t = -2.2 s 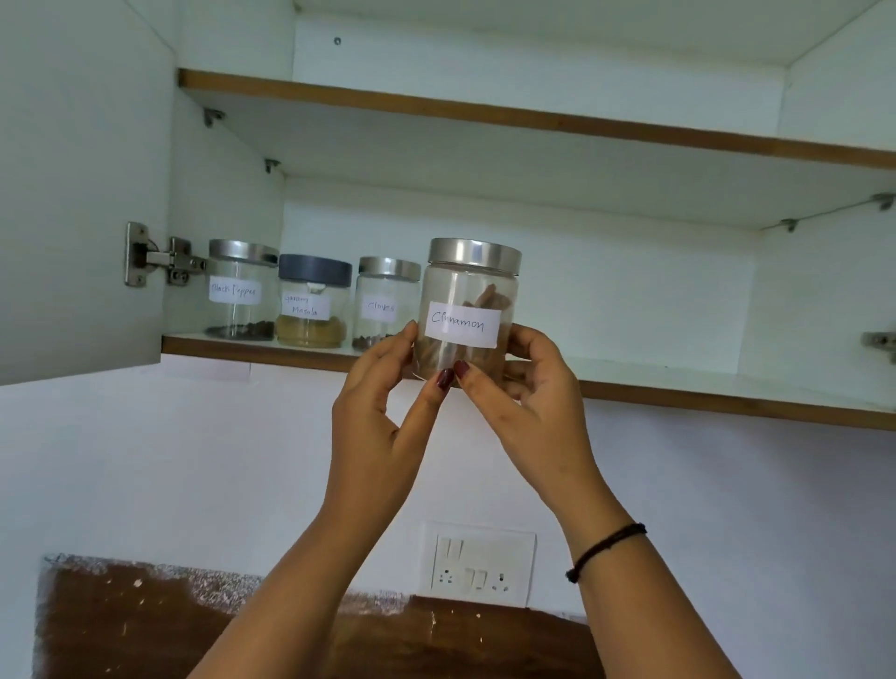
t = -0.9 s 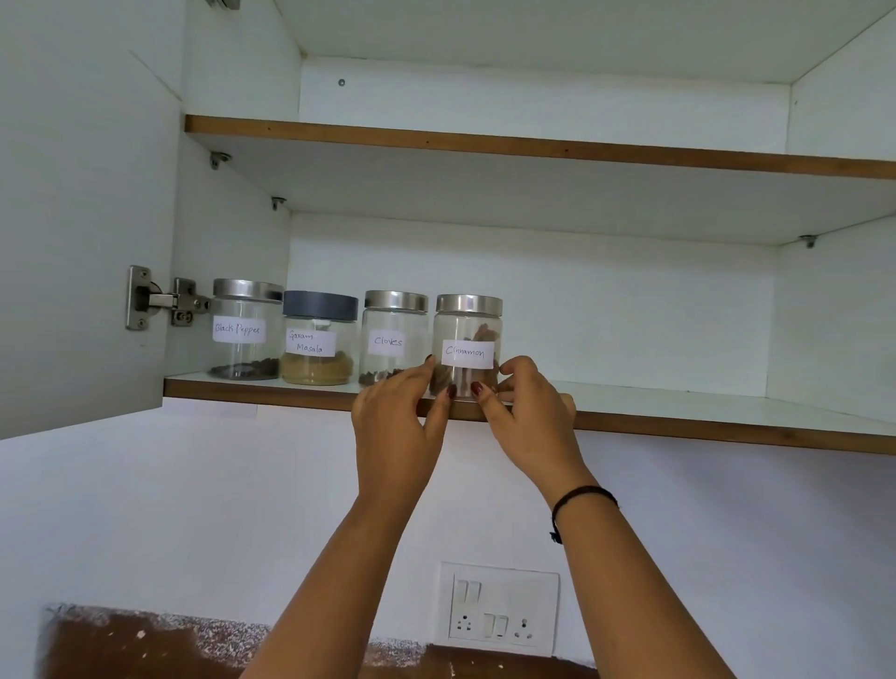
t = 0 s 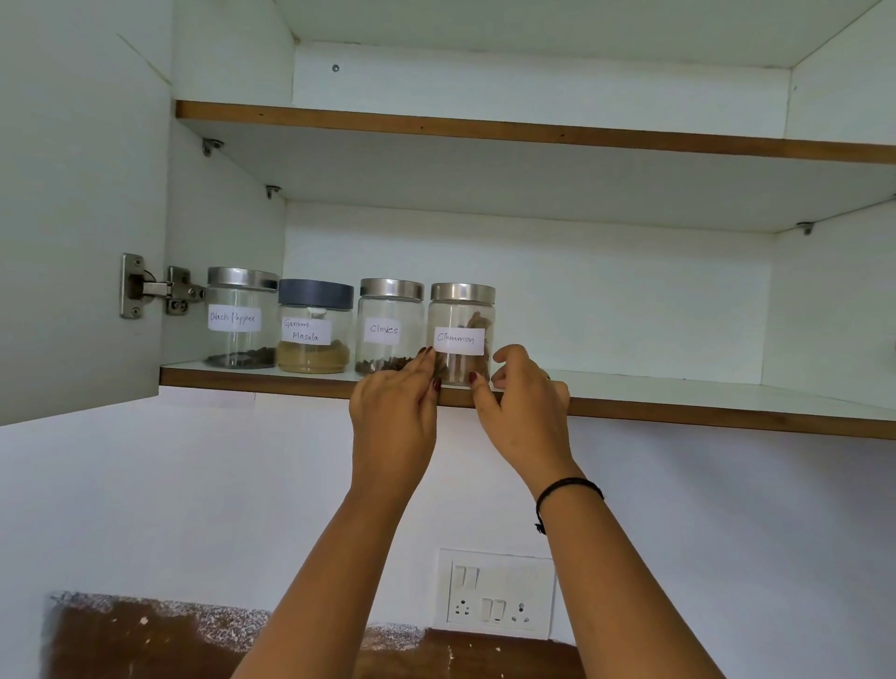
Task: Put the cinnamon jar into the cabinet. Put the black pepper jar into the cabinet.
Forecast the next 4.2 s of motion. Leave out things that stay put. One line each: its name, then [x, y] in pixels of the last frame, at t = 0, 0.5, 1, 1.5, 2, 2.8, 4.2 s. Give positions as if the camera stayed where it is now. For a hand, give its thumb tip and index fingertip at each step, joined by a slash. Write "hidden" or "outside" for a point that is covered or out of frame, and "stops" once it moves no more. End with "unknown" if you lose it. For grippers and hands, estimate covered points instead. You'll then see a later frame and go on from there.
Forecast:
left hand: [428, 384]/[428, 355] [425, 382]/[427, 355] [422, 385]/[427, 357] [409, 380]/[427, 362] [389, 584]/[402, 546] outside outside
right hand: [478, 373]/[496, 360] [478, 373]/[491, 362] [485, 381]/[492, 373] [488, 391]/[499, 358] [448, 639]/[438, 643] outside outside

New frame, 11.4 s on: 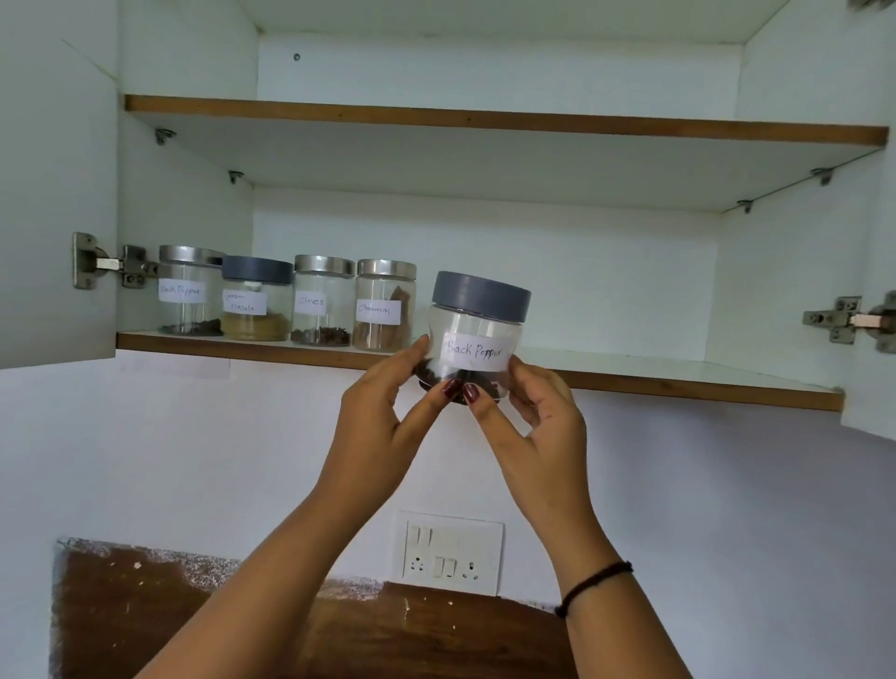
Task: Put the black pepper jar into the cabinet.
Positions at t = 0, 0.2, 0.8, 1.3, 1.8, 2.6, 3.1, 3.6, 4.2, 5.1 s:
grey-lidded black pepper jar: [472, 337] [466, 319] [442, 311] [443, 312] [442, 313] [441, 312] [437, 313] [438, 312] [436, 313] [446, 313]
left hand: [447, 382]/[437, 335] [445, 360]/[431, 316] [427, 343]/[424, 313] [427, 345]/[419, 317] [428, 344]/[422, 323] [420, 344]/[411, 340] [416, 338]/[409, 314] [413, 338]/[412, 334] [413, 339]/[412, 337] [420, 345]/[418, 341]
right hand: [474, 392]/[497, 347] [466, 366]/[489, 328] [445, 340]/[469, 315] [444, 343]/[469, 324] [443, 341]/[469, 332] [446, 340]/[478, 335] [444, 342]/[474, 361] [451, 341]/[475, 360] [460, 347]/[465, 359] [465, 352]/[460, 366]

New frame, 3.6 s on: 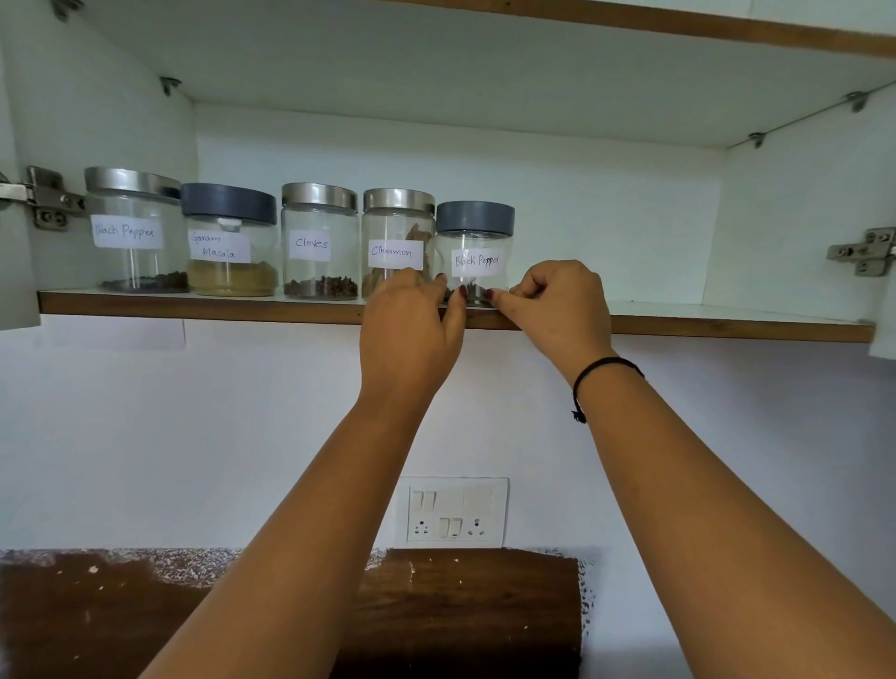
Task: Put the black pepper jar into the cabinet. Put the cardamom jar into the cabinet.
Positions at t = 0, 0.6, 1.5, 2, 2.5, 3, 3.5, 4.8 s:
left hand: [450, 284]/[440, 281] [451, 285]/[442, 284] [458, 292]/[450, 289] [487, 430]/[485, 442] outside outside outside outside
right hand: [489, 288]/[516, 308] [503, 294]/[507, 307] [513, 298]/[506, 316] [551, 447]/[539, 442] [606, 678]/outside outside outside outside

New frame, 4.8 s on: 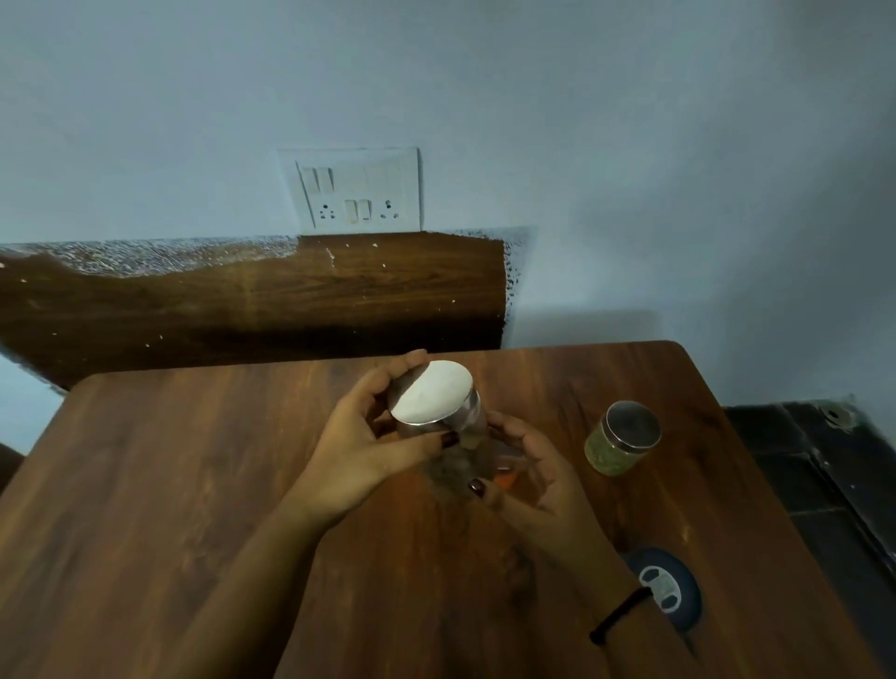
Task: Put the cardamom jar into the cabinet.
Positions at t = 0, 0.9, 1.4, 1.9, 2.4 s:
steel-lidded jar of pale spice sticks: [445, 424] [175, 350] [10, 315] outside outside
left hand: [445, 442]/[423, 358] [27, 290]/[191, 283] outside/[125, 277] outside [27, 326]/[36, 284]
right hand: [474, 481]/[485, 416] [131, 442]/[233, 323] outside/[84, 291] outside/[6, 182] outside

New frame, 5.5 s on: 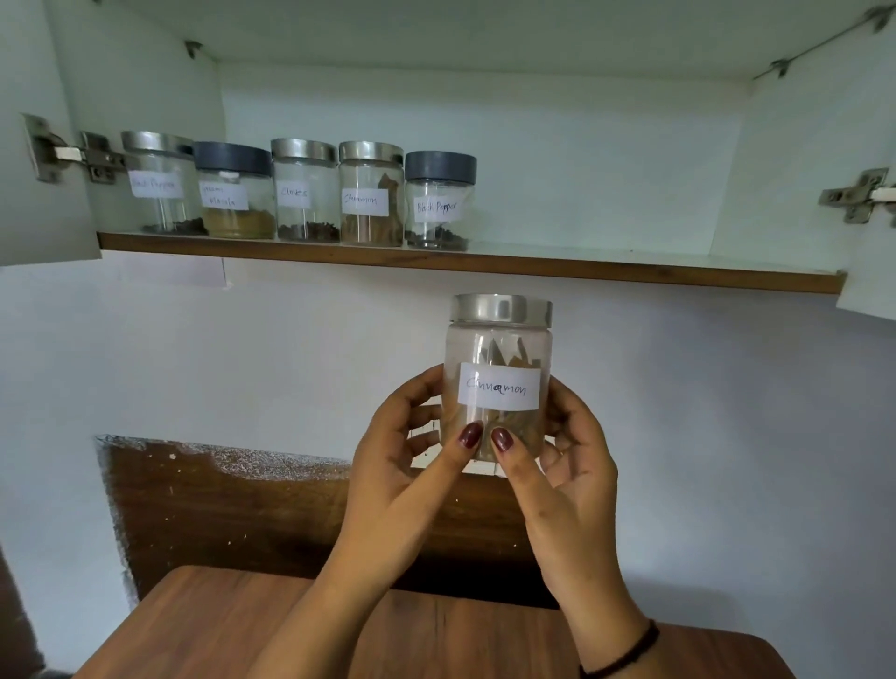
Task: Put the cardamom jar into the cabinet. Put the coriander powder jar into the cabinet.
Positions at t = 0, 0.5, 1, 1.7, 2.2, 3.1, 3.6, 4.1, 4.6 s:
steel-lidded jar of pale spice sticks: [497, 378] [543, 265] [539, 195] [527, 201] [520, 199] [519, 201] [512, 200] stops
right hand: [496, 440]/[538, 377] [537, 322]/[573, 266] [536, 234]/[554, 198] [526, 227]/[542, 209] [521, 236]/[556, 220] [520, 220]/[550, 228] [515, 222]/[547, 231] [548, 258]/[551, 257] [569, 423]/[565, 426]

